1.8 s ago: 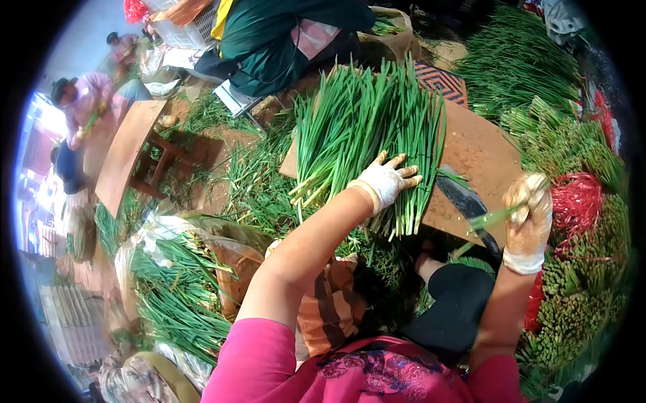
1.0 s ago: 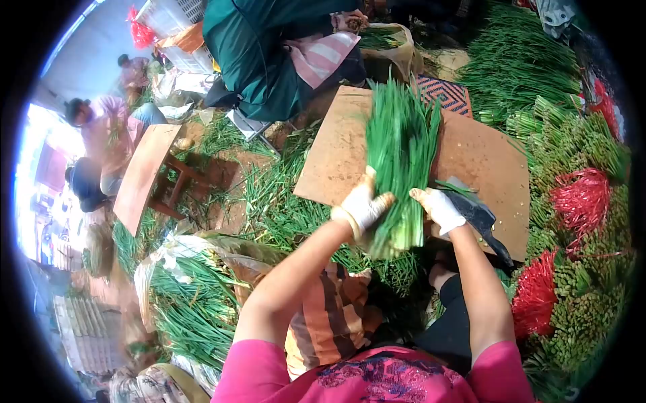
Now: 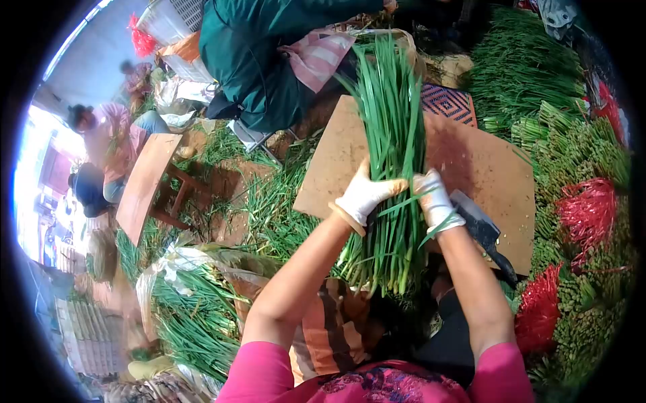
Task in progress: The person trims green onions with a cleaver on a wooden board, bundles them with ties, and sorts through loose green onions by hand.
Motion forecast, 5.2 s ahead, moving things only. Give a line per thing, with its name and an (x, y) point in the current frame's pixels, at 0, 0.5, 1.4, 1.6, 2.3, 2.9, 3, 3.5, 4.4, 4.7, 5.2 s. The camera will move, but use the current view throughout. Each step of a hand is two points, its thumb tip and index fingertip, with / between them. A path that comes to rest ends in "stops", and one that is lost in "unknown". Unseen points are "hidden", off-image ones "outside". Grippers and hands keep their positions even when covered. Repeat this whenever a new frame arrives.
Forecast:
bunch of green onions: (392, 166) (408, 139) (400, 187) (400, 187) (399, 174) (401, 181) (400, 181) (393, 173) (395, 183) stops
small leafy weed: hidden hidden hidden hidden hidden (434, 169) (436, 193) hidden hidden hidden hidden
left hand: (406, 183)/(388, 153) (418, 199)/(410, 151) (327, 140)/(328, 139) (307, 169)/(308, 173) (400, 203)/(364, 160) (425, 217)/(394, 160) (418, 224)/(398, 165) (436, 250)/(451, 226) (400, 234)/(409, 219) (384, 222)/(401, 190) (358, 190)/(340, 173)
right hand: (406, 164)/(403, 156) (407, 186)/(415, 141) (458, 164)/(460, 162) (422, 246)/(438, 246) (388, 242)/(394, 241) (452, 176)/(451, 177) (450, 204)/(450, 209) (456, 177)/(456, 173) (481, 268)/(491, 276) (437, 222)/(443, 225) (418, 234)/(434, 237)

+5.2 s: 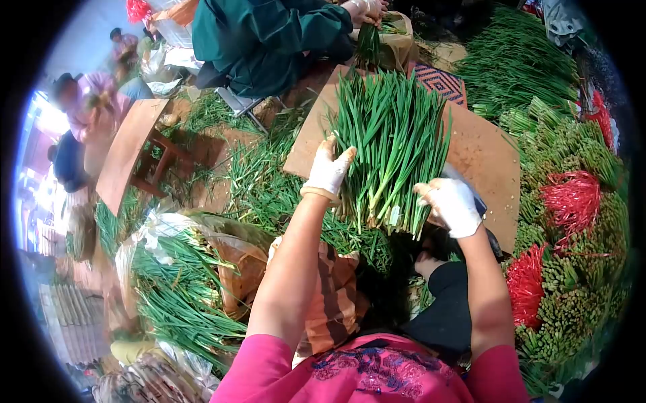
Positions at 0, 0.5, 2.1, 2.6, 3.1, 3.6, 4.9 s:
left hand: (353, 153)/(334, 136) (373, 168)/(336, 136) (349, 144)/(328, 139) (351, 148)/(350, 147) (369, 163)/(349, 144) (386, 197)/(359, 145) (499, 295)/(505, 294)
right hand: (414, 196)/(428, 202) (412, 284)/(412, 280) (392, 256)/(384, 261) (376, 266)/(377, 260) (381, 225)/(383, 224) (404, 197)/(404, 202) (536, 375)/(545, 367)

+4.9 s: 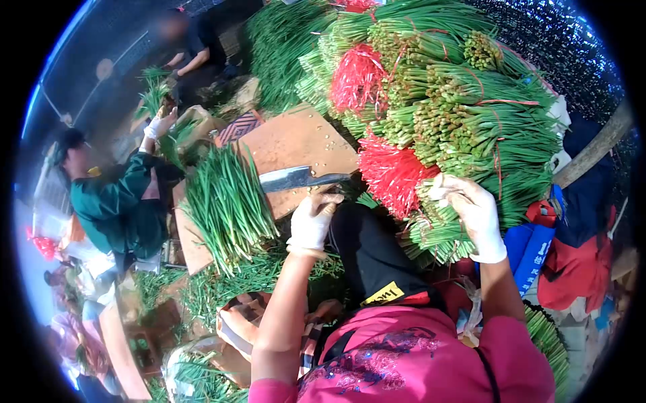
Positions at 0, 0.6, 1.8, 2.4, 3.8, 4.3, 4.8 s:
bunch of green onions: (228, 207) (228, 207) (228, 207) (228, 207) (217, 202) stops
red plastic tie: hidden (366, 182) (279, 233) (271, 202) (210, 229) stops
left hand: (330, 204)/(335, 198) (368, 191)/(365, 190) (261, 275)/(260, 274) (205, 246)/(204, 248) (207, 235)/(208, 234) (213, 233)/(210, 232) (213, 231)/(208, 230)
right hand: (447, 197)/(440, 183) (473, 226)/(463, 220) (292, 207)/(298, 203) (275, 201)/(278, 198) (210, 226)/(208, 222) stops

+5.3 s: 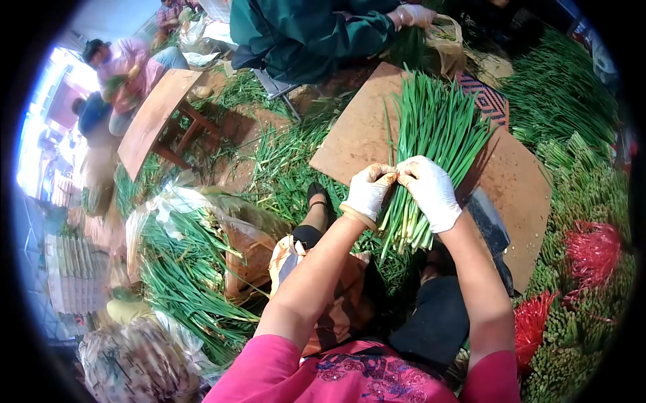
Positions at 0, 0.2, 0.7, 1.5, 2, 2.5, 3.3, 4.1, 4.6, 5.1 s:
bunch of green onions: (432, 156) (426, 158) (438, 162) (450, 161) (459, 180) (534, 99) (489, 97) (427, 138) (428, 135) (429, 132)
red plastic tie: (396, 173) (416, 185) (409, 183) (423, 187) (446, 219) (488, 167) hidden (412, 163) (411, 157) (416, 153)
left hand: (393, 174)/(394, 172) (390, 170)/(389, 170) (400, 163)/(398, 160) (429, 169)/(431, 162) (470, 197)/(437, 160) (560, 180)/(523, 34) (462, 172)/(470, 123) (395, 176)/(384, 175) (403, 154)/(387, 167) (415, 169)/(391, 127)
right hand: (406, 174)/(409, 172) (454, 160)/(454, 166) (430, 219)/(434, 231) (423, 181)/(417, 184) (471, 218)/(470, 225) (537, 138)/(533, 124) (476, 182)/(473, 171) (441, 162)/(439, 167) (426, 150)/(426, 156) (421, 138)/(420, 145)

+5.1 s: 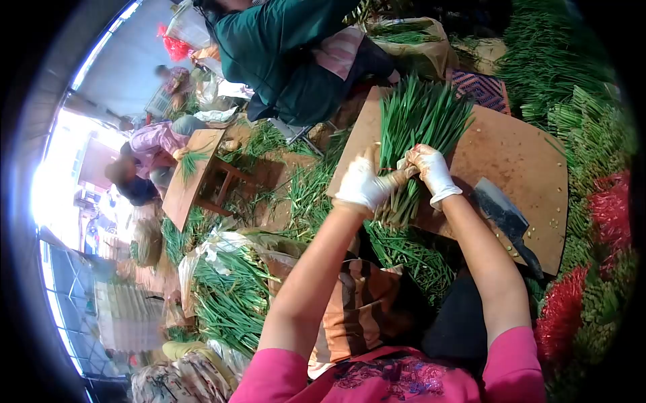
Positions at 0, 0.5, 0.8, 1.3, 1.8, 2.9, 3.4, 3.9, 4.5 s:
red plastic tie: (406, 164) (386, 162) (384, 161) (386, 170) (389, 166) (404, 195) (404, 188) (380, 186) (395, 195)
left hand: (403, 178)/(376, 148) (370, 190)/(366, 184) (381, 199)/(373, 192) (352, 216)/(348, 209) (327, 171)/(336, 171) (398, 202)/(375, 157) (398, 201)/(376, 155) (386, 189)/(367, 158) (394, 196)/(368, 161)
right hand: (406, 150)/(408, 156) (391, 128)/(390, 135) (385, 126)/(385, 132) (390, 145)/(389, 152) (385, 154)/(385, 163) (422, 212)/(429, 206) (440, 156)/(439, 161) (435, 258)/(435, 259) (428, 159)/(430, 159)

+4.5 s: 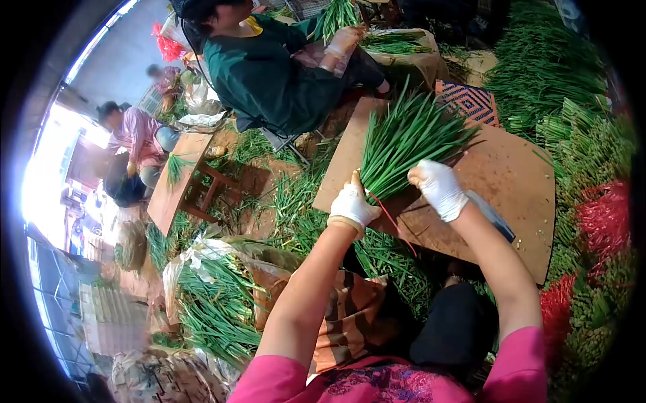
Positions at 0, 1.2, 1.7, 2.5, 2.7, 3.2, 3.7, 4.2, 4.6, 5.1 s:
bunch of green onions: (402, 151) (412, 157) (413, 168) (396, 196) (383, 192) (381, 192) (384, 190) (376, 193) (371, 186) (371, 186)
red plastic tie: (382, 207) (375, 197) (376, 211) (436, 215) (436, 213) (438, 212) (439, 214) (439, 213) (435, 205) (435, 205)
left hand: (381, 208)/(355, 172) (377, 215)/(362, 179) (381, 225)/(367, 181) (413, 266)/(410, 222) (384, 230)/(402, 210) (253, 197)/(251, 198) (332, 194)/(334, 186) (247, 195)/(248, 193) (290, 181)/(296, 177) (323, 205)/(329, 197)
right hand: (416, 171)/(418, 171) (393, 204)/(390, 209) (385, 211)/(389, 225) (452, 183)/(453, 178) (440, 221)/(447, 186) (439, 224)/(446, 188) (439, 226)/(443, 190) (434, 217)/(433, 182) (378, 222)/(365, 207) (370, 224)/(360, 219)

